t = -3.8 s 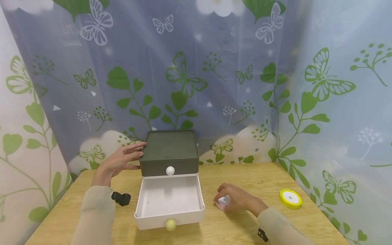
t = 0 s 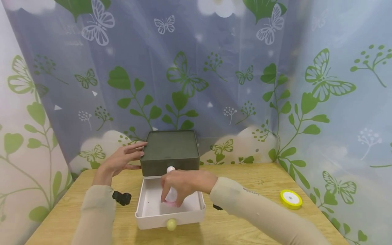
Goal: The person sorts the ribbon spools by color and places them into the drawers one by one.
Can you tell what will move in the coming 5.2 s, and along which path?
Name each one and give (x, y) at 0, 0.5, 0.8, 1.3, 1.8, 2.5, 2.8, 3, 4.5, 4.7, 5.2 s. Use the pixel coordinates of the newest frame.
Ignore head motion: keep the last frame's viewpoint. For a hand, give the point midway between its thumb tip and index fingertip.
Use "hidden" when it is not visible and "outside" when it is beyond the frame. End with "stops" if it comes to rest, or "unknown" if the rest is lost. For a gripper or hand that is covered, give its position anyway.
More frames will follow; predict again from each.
right hand: (171, 200) (174, 203) (175, 202) (176, 200) (174, 196) (174, 196) (175, 204) (177, 209) (172, 222) stops

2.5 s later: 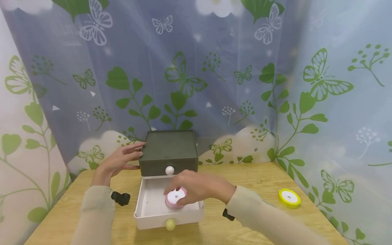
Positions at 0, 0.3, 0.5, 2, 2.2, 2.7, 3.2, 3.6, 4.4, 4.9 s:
white drawer with yellow-green knob: (170, 203) (170, 203) (170, 203) (169, 201) (170, 201) (170, 200) (170, 198) (170, 197) (170, 191) (170, 188)
right hand: (172, 196) (174, 204) (175, 209) (170, 222) (170, 222) (170, 221) (172, 216) (171, 212) (171, 200) (171, 192)

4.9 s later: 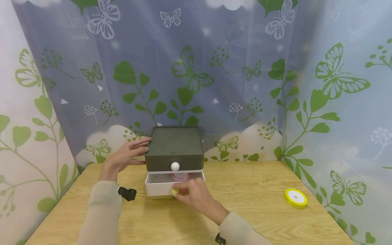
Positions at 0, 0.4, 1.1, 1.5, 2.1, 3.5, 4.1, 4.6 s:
right hand: (176, 188) (176, 183) (176, 179) (176, 179) (180, 180) (177, 191) stops

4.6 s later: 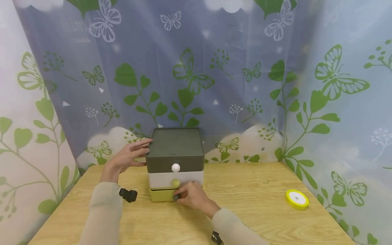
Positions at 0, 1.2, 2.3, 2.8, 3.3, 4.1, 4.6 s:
yellow-green drawer with dark knob: (175, 195) (175, 202) (174, 208) (174, 210) stops
right hand: (177, 195) (175, 210) (176, 219) (177, 224) (176, 228) (190, 215) (227, 192)

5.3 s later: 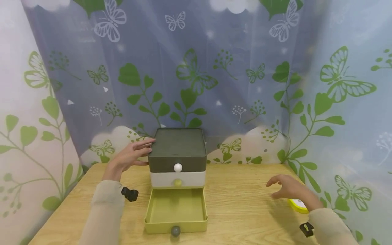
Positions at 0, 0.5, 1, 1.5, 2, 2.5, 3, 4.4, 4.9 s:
yellow ribbon spool: (300, 203) (300, 203) (299, 203) (284, 199) (255, 195) (227, 195) (204, 197) (185, 205) (181, 207)
right hand: (265, 189) (281, 193) (286, 198) (274, 196) (247, 195) (222, 195) (202, 198) (181, 207) (178, 208)

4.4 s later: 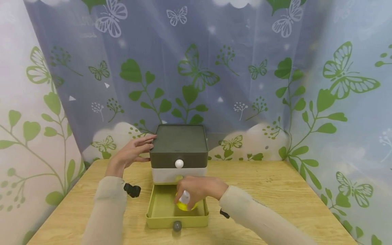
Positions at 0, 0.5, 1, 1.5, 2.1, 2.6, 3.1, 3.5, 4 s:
right hand: (183, 203) (179, 204) (181, 206) (182, 206) (182, 202) (180, 199) (182, 206) (181, 221) (182, 228)

